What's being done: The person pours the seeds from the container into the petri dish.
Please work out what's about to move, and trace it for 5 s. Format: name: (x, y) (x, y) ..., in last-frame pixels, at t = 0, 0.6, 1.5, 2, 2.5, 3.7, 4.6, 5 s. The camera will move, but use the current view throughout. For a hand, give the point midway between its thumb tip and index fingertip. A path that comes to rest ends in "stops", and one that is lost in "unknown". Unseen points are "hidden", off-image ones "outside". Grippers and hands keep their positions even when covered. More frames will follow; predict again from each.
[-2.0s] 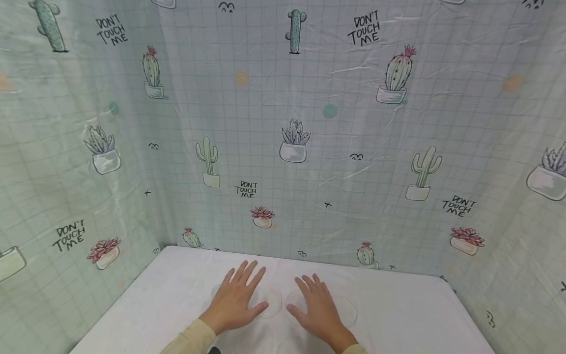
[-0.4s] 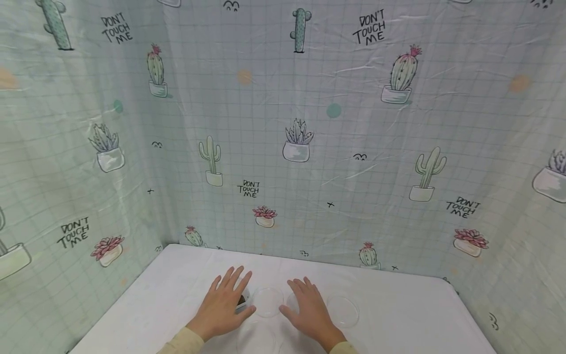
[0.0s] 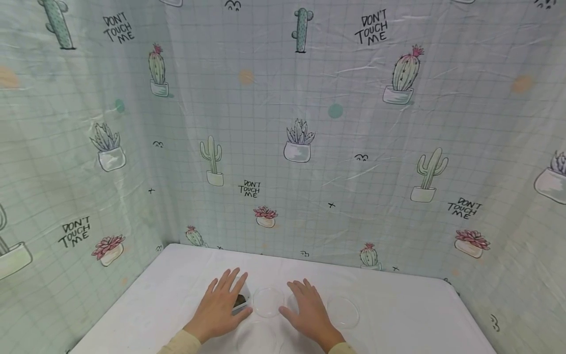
clear square plastic seed container: (235, 297) (235, 297) (235, 297) (233, 298) (232, 298) (237, 286) (242, 283) (242, 282)
left hand: (247, 292) (242, 291) (233, 292) (230, 296) (227, 300) (232, 287) (236, 285) (236, 285)
right hand: (282, 296) (281, 298) (278, 300) (277, 302) (275, 302) (273, 303) stops

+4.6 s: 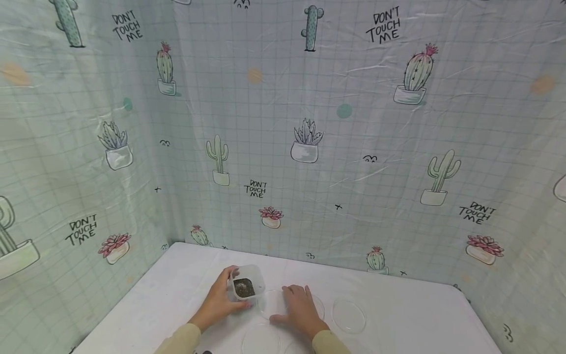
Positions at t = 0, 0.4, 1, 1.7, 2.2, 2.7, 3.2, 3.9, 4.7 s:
clear square plastic seed container: (247, 284) (247, 284) (250, 283) (253, 283) (254, 284) (256, 286) (259, 285) (261, 287) (265, 287)
left hand: (241, 286) (241, 286) (243, 284) (247, 284) (249, 285) (251, 285) (254, 285) (257, 286) (261, 286)

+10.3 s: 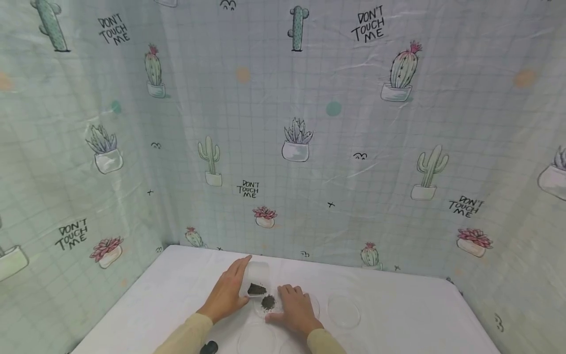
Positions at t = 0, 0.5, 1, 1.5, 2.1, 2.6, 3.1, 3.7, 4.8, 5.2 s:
clear square plastic seed container: (256, 280) (249, 280) (243, 281) (238, 283) (236, 284) stops
left hand: (248, 278) (243, 280) (236, 281) (232, 282) (236, 284) (243, 288) (245, 293) (252, 300) (255, 331) (257, 338)

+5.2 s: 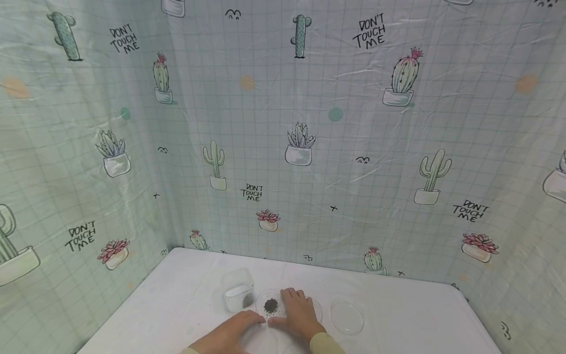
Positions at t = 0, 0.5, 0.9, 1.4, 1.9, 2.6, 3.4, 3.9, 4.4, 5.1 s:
clear round petri dish lid: (262, 344) (261, 343) (254, 338) (250, 328) (253, 324) (262, 318) (270, 312) (273, 310) stops
left hand: (259, 341) (261, 344) (257, 341) (253, 327) (256, 322) (263, 319) (271, 317) (273, 314) stops
right hand: (273, 308) (273, 309) (273, 308) (273, 311) (274, 310) (281, 308) (293, 309) (301, 312) (305, 315) (306, 316)

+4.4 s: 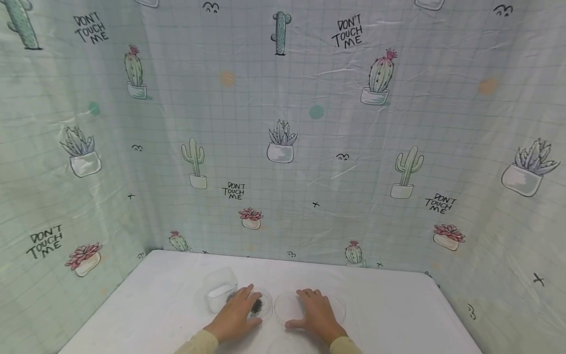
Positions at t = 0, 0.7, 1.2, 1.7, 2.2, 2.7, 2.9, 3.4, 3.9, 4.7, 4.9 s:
clear square plastic seed container: (221, 288) (221, 288) (221, 288) (221, 288) (221, 288) (221, 288) (221, 288) (221, 287) (223, 285) (233, 281) (236, 282)
left hand: (259, 308) (258, 308) (254, 300) (241, 291) (231, 285) (222, 284) (219, 284) (214, 286) (215, 284) (226, 283) (230, 283)

